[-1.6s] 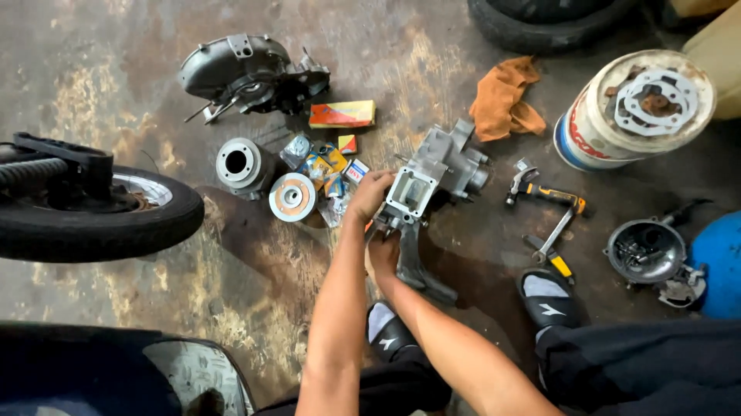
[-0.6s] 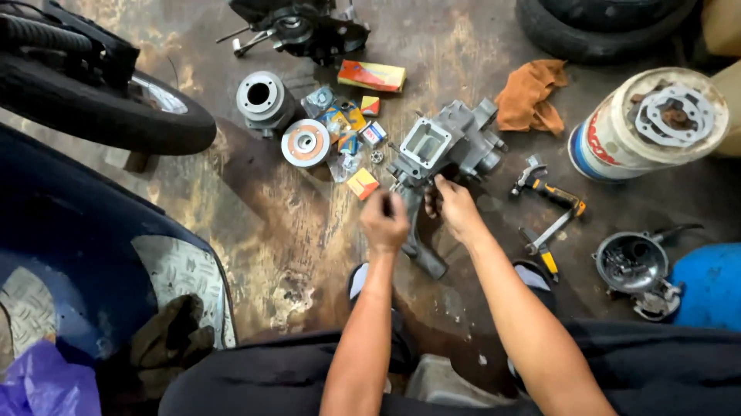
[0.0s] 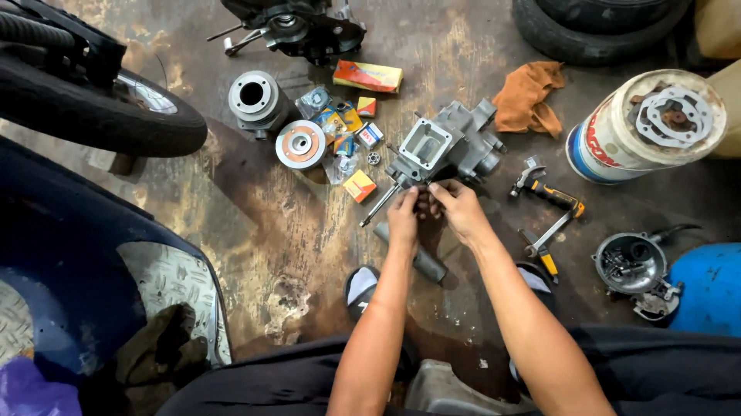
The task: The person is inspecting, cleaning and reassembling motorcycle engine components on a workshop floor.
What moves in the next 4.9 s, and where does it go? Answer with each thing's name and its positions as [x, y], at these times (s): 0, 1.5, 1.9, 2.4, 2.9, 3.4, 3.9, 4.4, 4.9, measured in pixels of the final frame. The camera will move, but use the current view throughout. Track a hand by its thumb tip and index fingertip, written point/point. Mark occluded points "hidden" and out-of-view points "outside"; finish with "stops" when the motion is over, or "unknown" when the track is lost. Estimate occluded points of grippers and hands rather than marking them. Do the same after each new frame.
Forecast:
small metal bolt: [423, 188] [423, 184] [425, 183] [425, 183] [427, 183] [428, 184] [447, 179] [472, 188] [471, 160]
left hand: [416, 186]/[421, 188] [420, 185]/[420, 189] [422, 183]/[421, 187] [422, 186]/[420, 185] [423, 186]/[422, 185] [422, 188]/[422, 186] [444, 187]/[444, 180] [467, 193]/[467, 197] [463, 156]/[456, 148]
right hand: [431, 184]/[431, 190] [427, 189]/[432, 184] [428, 184]/[429, 182] [429, 187]/[432, 180] [431, 185]/[435, 180] [430, 187]/[440, 175] [449, 190]/[462, 168] [472, 200]/[482, 189] [481, 173]/[484, 157]

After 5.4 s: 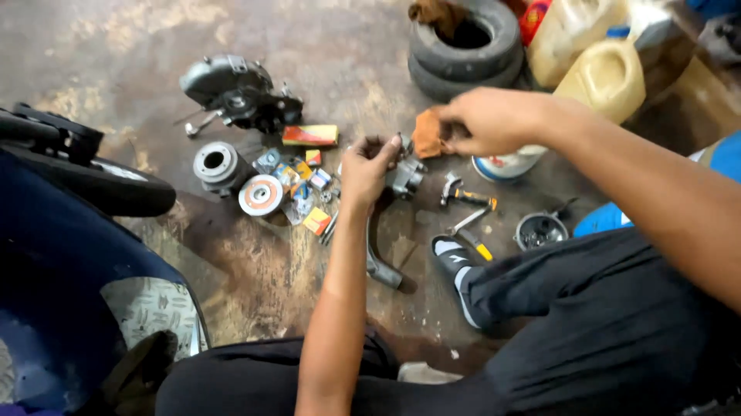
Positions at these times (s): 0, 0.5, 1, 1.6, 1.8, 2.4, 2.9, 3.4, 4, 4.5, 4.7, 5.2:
small metal bolt: [398, 138] [395, 99] outside outside outside hidden hidden hidden hidden hidden hidden hidden
left hand: [398, 141]/[391, 145] [397, 97]/[393, 106] [379, 30]/[376, 40] outside outside outside outside outside outside outside outside outside
right hand: [456, 153]/[454, 140] [452, 133]/[456, 127] [428, 42]/[430, 39] outside outside outside outside outside outside outside outside outside

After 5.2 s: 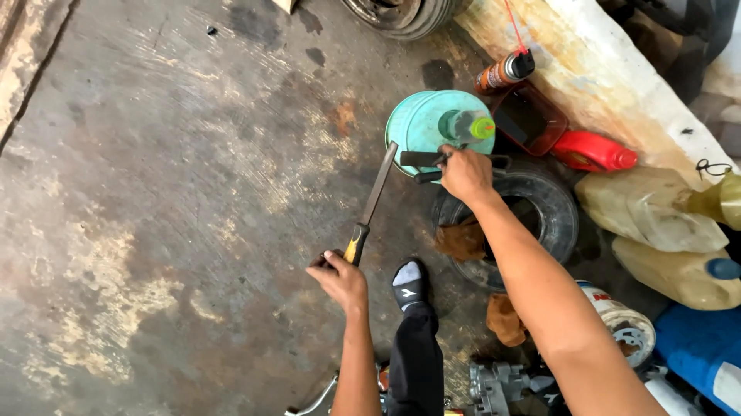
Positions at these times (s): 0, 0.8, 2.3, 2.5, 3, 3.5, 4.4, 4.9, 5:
file with yellow and black handle: [368, 213] [389, 240] outside outside outside [506, 334] [479, 283] stops
wide flat dark file: [438, 159] [541, 260] hidden outside outside [585, 374] [546, 294] [550, 301] [557, 301]
metal T-handle socket wrench: [449, 154] [566, 285] hidden hidden outside [621, 415] [582, 316] [591, 324] [584, 325]
left hand: [329, 253]/[324, 257] [350, 297]/[348, 303] outside outside outside [503, 377]/[499, 371] [481, 317]/[477, 318] [477, 319]/[470, 319] [479, 318]/[470, 321]
right hand: [444, 167]/[445, 156] [533, 260]/[536, 247] outside outside outside [573, 366]/[583, 352] [537, 295]/[524, 279] [542, 298]/[541, 285] [544, 308]/[542, 299]

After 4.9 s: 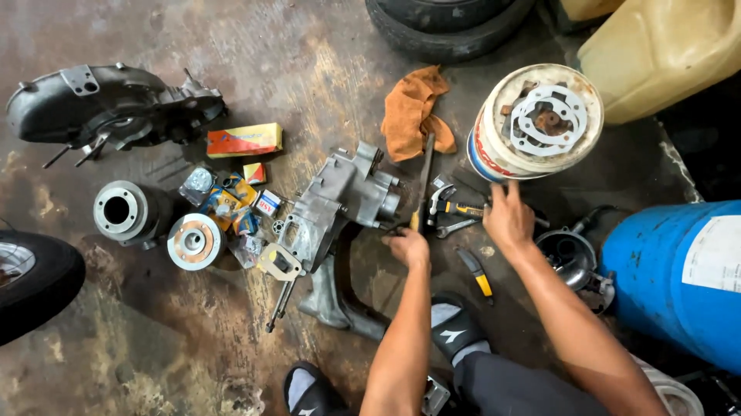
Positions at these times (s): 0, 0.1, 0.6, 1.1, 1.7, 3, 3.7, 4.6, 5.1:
file with yellow and black handle: [423, 185] [425, 185] [430, 172] [426, 204] stops
wide flat dark file: [492, 194] [498, 185] [498, 185] [514, 194] [502, 253] [342, 372] [389, 394] outside outside
metal T-handle socket wrench: [533, 220] [521, 222] [473, 230] [490, 257] stops
small metal bolt: hidden hidden hidden [411, 232] [402, 248] [365, 281] [389, 299] [377, 281] [380, 278]
left hand: [400, 230]/[393, 234] [402, 229]/[392, 234] [424, 221]/[419, 217] [410, 238]/[409, 233] [402, 259]/[398, 246] [369, 292]/[353, 286] [395, 301]/[385, 307] [371, 291]/[369, 278] [377, 288]/[373, 275]
right hand: [489, 210]/[494, 188] [485, 221]/[486, 201] [475, 234]/[476, 225] [477, 173]/[478, 170] [577, 230]/[531, 196] [426, 288]/[403, 244] [457, 262]/[436, 233] [450, 283]/[437, 253] [437, 291]/[427, 259]

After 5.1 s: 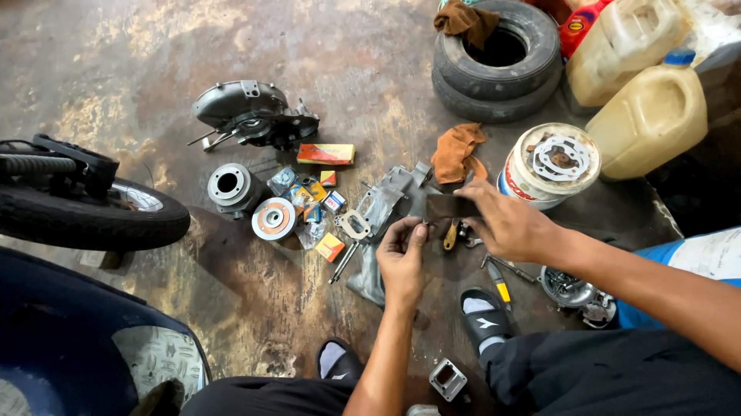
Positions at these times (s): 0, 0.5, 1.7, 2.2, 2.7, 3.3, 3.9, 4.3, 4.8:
square aluminum intake manifold: [447, 379] [447, 379] [447, 379] [447, 379] [443, 348] [388, 214] [372, 159] [392, 156] [395, 158]
wide flat dark file: [452, 206] [449, 200] [440, 260] stops
small metal bolt: [424, 223] [406, 220] hidden hidden hidden hidden hidden hidden hidden
left hand: [421, 228]/[418, 222] [404, 226]/[405, 221] [375, 211]/[360, 199] [414, 263]/[403, 252] [434, 330]/[431, 338] [374, 209]/[364, 201] [373, 163]/[361, 159] [336, 217]/[322, 213] [346, 213]/[340, 214]
right hand: [467, 221]/[462, 195] [486, 206]/[473, 188] [393, 199]/[389, 203] [411, 250]/[415, 245] [435, 262]/[441, 256] [424, 183]/[404, 180] [380, 194]/[388, 149] [386, 189]/[402, 147] [391, 189]/[407, 149]

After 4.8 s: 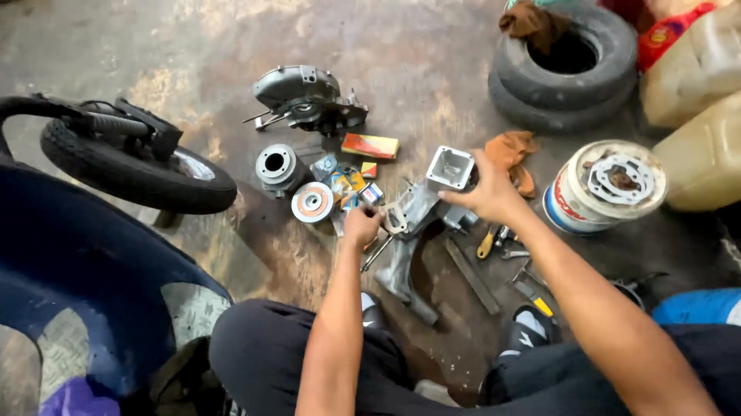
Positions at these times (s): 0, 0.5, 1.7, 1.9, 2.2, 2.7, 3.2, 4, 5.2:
square aluminum intake manifold: [450, 169] [447, 156] [436, 153] [434, 153] [429, 154] [429, 155] [431, 153] [430, 154] [419, 152]
beige intake gasket: [393, 218] [398, 187] [401, 193] [402, 194] [409, 194] [408, 196] [410, 196] [408, 199] [407, 201]
left hand: [383, 215]/[377, 215] [407, 201]/[406, 195] [398, 207]/[403, 202] [396, 207]/[405, 199] [403, 206]/[407, 194] [395, 198]/[402, 183] [420, 210]/[417, 207] [417, 211]/[397, 195] [414, 213]/[397, 196]
right hand: [437, 198]/[459, 157] [447, 202]/[471, 168] [438, 193]/[461, 161] [434, 194]/[458, 161] [433, 196]/[455, 162] [433, 194]/[454, 162] [433, 194]/[455, 163] [433, 195]/[456, 164] [427, 196]/[448, 170]

